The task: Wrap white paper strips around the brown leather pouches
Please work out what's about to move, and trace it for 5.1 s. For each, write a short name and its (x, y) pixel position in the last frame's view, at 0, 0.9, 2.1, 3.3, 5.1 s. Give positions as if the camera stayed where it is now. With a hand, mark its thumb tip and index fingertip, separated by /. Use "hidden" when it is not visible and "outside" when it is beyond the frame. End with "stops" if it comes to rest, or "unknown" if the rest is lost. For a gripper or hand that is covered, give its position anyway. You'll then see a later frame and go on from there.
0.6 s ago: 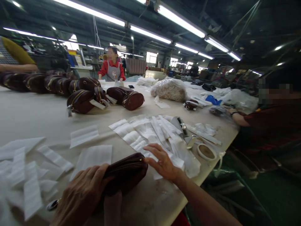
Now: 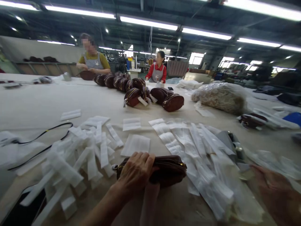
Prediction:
brown leather pouch: (153, 171) (134, 176) (152, 170) (152, 170) (160, 175)
narrow white paper strip: hidden (102, 150) (158, 160) (157, 157) (161, 162)
left hand: (157, 165)/(154, 160) (156, 171)/(159, 160) (150, 170)/(153, 163) (154, 164)/(156, 152) (153, 168)/(153, 155)
right hand: (241, 163)/(240, 167) (99, 159)/(102, 151) (175, 162)/(164, 159) (171, 158)/(168, 156) (287, 193)/(284, 196)

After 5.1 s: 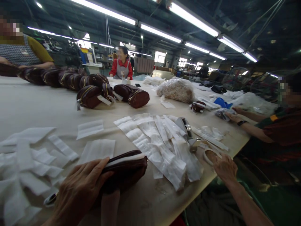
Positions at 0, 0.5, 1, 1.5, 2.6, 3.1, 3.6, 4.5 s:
brown leather pouch: (118, 176) (116, 173) (109, 174) (101, 179) (108, 181) (107, 202) (111, 193) (109, 195)
narrow white paper strip: (119, 161) (119, 161) (117, 161) (102, 167) (118, 168) hidden hidden hidden
wide translucent white paper strip: hidden (161, 139) (159, 137) (102, 198) (116, 177) (110, 179) (124, 174) (115, 166)
left hand: (108, 171)/(109, 158) (109, 172)/(108, 159) (107, 171)/(108, 159) (103, 172)/(102, 152) (105, 175)/(112, 163) (99, 167)/(106, 156) (112, 171)/(113, 169) (113, 166)/(109, 168)
right hand: (213, 151)/(213, 154) (153, 130)/(157, 132) (152, 127)/(154, 128) (104, 158)/(106, 167) (112, 162)/(113, 160) unknown

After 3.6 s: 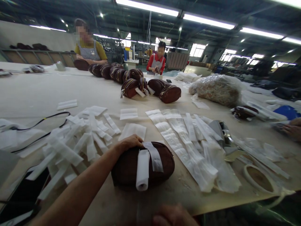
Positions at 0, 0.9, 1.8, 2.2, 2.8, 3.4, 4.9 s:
wide translucent white paper strip: (154, 156) (147, 147) (145, 146) (145, 153) (143, 159) (143, 160) (144, 162)
left hand: (146, 149)/(145, 148) (144, 146)/(141, 147) (134, 166)/(142, 157) (142, 168)/(147, 165) (137, 167)/(144, 167) (139, 182)/(149, 173) (138, 194)/(149, 185)

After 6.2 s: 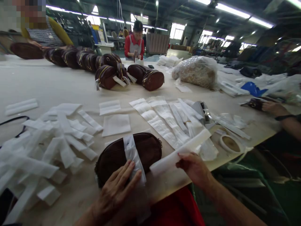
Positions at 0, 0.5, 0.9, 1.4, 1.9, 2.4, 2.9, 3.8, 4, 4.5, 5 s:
long white paper strip: (181, 153) (160, 168) (136, 175) (102, 186) stops
left hand: (127, 182)/(140, 173) (127, 177)/(139, 168) (127, 179)/(139, 169) (128, 181)/(139, 172) (129, 179)/(139, 171) (130, 181)/(137, 172) (131, 182)/(135, 179) (130, 186)/(138, 178) (131, 185)/(139, 178) (137, 175)/(140, 168) (135, 176)/(141, 171)
right hand: (180, 154)/(181, 156) (136, 188)/(138, 184) unknown

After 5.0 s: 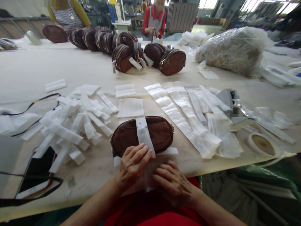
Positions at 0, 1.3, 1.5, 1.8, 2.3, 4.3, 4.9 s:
wide translucent white paper strip: (145, 137) (142, 134) (142, 133) (142, 131) (142, 133) stops
left hand: (146, 157)/(152, 153) (140, 162)/(148, 159) (142, 162)/(147, 159) (144, 156)/(148, 148) (143, 154)/(149, 146) (146, 153)/(151, 145) (144, 155)/(149, 147)
right hand: (161, 182)/(153, 177) (151, 146)/(144, 149) (145, 137)/(144, 141) (145, 137)/(145, 141) (150, 131)/(151, 131) (250, 129)/(254, 133) (159, 142)/(163, 146)

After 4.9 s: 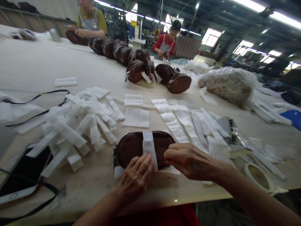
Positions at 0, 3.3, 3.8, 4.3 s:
brown leather pouch: (145, 150) (266, 120) stops
brown leather pouch: (179, 83) (179, 79) (180, 82) (177, 119)
right hand: (169, 159)/(172, 164) (174, 76)/(177, 75) (182, 78)/(184, 78) (207, 111)/(209, 109)

